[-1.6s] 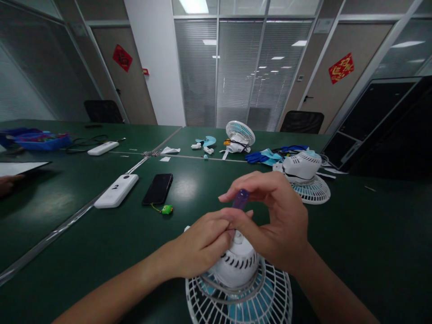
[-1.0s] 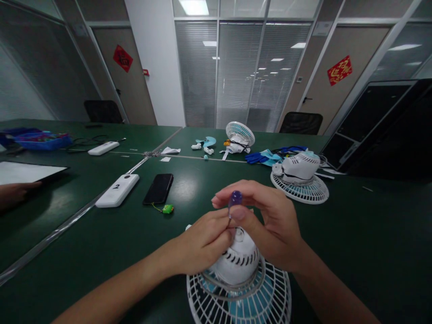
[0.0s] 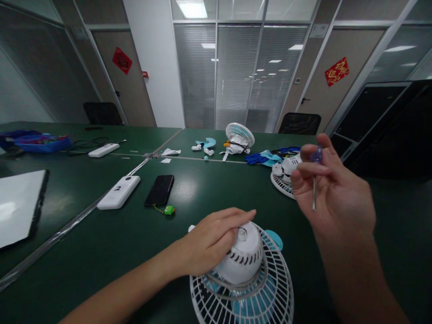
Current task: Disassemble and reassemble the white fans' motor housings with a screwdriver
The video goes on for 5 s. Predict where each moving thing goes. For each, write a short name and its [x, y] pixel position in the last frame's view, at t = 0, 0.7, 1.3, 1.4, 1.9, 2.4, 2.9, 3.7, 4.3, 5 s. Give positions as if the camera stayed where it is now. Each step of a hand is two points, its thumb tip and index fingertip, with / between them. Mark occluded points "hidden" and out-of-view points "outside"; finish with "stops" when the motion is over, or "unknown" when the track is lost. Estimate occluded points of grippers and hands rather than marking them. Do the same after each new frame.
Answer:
purple-handled screwdriver: [316, 171] [276, 228] [297, 200] [305, 195] [268, 220] [264, 224] [267, 228] [265, 226] [264, 225] [250, 218]
light blue round cap: [273, 240] [273, 240] [277, 207] [279, 205] [241, 232] [241, 233] [238, 233] [239, 235] [236, 236] [238, 233]
left hand: [240, 228]/[262, 214] [255, 283]/[250, 197] [242, 292]/[250, 198] [239, 289]/[249, 200] [244, 281]/[252, 230] [243, 283]/[254, 227] [243, 281]/[250, 231] [244, 284]/[251, 231] [256, 264]/[253, 235] [256, 258]/[244, 231]
right hand: [319, 147]/[323, 137] [275, 238]/[273, 235] [280, 206]/[283, 209] [284, 204]/[287, 203] [251, 232]/[249, 231] [253, 234]/[253, 233] [250, 232]/[240, 229] [242, 236]/[238, 233] [234, 237]/[231, 232] [230, 248]/[239, 229]

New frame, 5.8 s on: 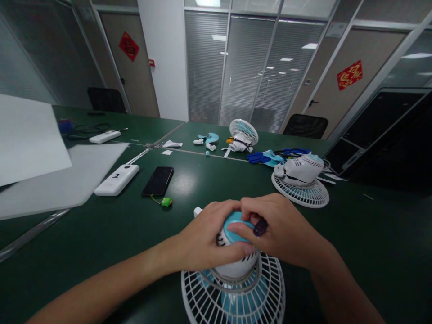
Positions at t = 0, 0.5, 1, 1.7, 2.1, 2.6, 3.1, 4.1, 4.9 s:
purple-handled screwdriver: [261, 228] [260, 230] [255, 233] [255, 230] [254, 225] [267, 236] [288, 261] hidden hidden
white desk fan with blue blades: [234, 272] [234, 274] [234, 275] [234, 273] [235, 270] [236, 267] [254, 269] hidden hidden
light blue round cap: [238, 228] [239, 228] [237, 228] [242, 228] [241, 227] [244, 224] [262, 227] hidden hidden
left hand: [256, 251]/[251, 219] [245, 247]/[254, 224] [242, 247]/[252, 227] [253, 283]/[238, 184] [236, 283]/[244, 194] [240, 283]/[252, 213] [262, 286]/[258, 208] [271, 220]/[267, 202] [329, 220]/[324, 202]
right hand: [230, 225]/[246, 228] [236, 223]/[252, 230] [235, 219]/[251, 233] [219, 259]/[232, 212] [234, 271]/[230, 214] [238, 270]/[241, 207] [252, 271]/[258, 207] unknown

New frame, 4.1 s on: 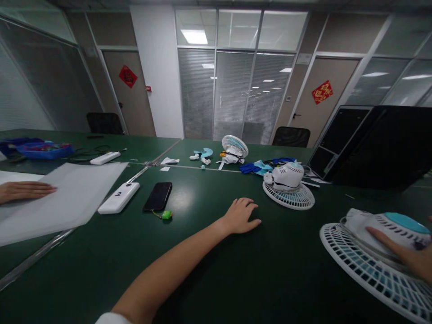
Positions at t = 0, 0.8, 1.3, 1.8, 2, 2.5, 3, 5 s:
white desk fan with blue blades: [288, 184] [288, 184] [289, 186] [296, 196] [299, 203] [299, 202] [301, 201] [313, 197]
light blue round cap: [296, 165] [296, 165] [300, 171] [306, 178] [308, 181] [305, 178] [320, 212] [321, 256]
left hand: [262, 223]/[258, 207] [315, 220]/[309, 204] [318, 231]/[313, 213] [292, 204]/[271, 181] [298, 210]/[280, 185] [298, 210]/[282, 188] [293, 200]/[282, 184] [281, 191]/[283, 192]

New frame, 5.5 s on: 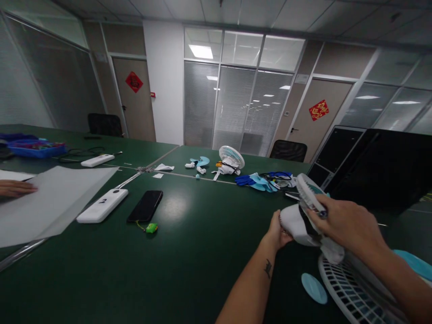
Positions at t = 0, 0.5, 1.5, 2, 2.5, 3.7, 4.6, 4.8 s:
purple-handled screwdriver: hidden [341, 244] hidden hidden [280, 242] [261, 241] [277, 235] [279, 234]
white desk fan with blue blades: [311, 221] [283, 224] [226, 287] [225, 290] [225, 290] [225, 290] [227, 286] [226, 291]
light blue round cap: [314, 288] [314, 288] [296, 280] [289, 276] [267, 260] stops
left hand: [289, 211]/[296, 217] [248, 199]/[246, 203] [256, 289]/[221, 257] [231, 228]/[233, 228] [212, 220]/[225, 210] [237, 219]/[240, 199] [227, 300]/[240, 225] [227, 317]/[244, 242]
right hand: [309, 208]/[313, 208] [301, 228]/[304, 227] unknown

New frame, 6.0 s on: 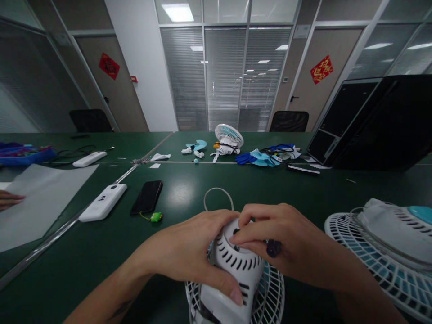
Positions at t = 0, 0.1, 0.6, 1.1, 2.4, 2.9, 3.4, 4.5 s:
purple-handled screwdriver: [273, 248] [274, 246] [273, 251] [273, 246] [292, 196] [254, 194] [254, 197] hidden
white desk fan with blue blades: [236, 273] [236, 273] [236, 274] [236, 273] [243, 268] [241, 265] [244, 263] [244, 263]
left hand: [247, 304]/[252, 235] [246, 304]/[252, 233] [242, 304]/[249, 235] [243, 304]/[250, 232] [266, 296]/[247, 211] [260, 286]/[254, 222] [249, 261]/[255, 227] [244, 254]/[240, 239]
right hand: [245, 241]/[232, 251] [243, 241]/[233, 249] [244, 245]/[234, 252] [245, 241]/[233, 249] [291, 175]/[313, 149] [252, 182]/[259, 156] [252, 192]/[255, 164] unknown

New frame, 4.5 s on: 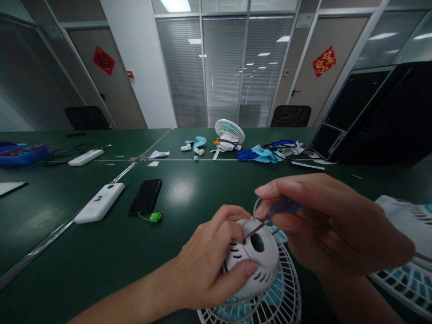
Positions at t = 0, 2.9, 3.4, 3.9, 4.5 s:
left hand: [252, 264]/[248, 246] [248, 262]/[248, 247] [252, 265]/[251, 237] [252, 265]/[252, 235] [249, 262]/[248, 243]

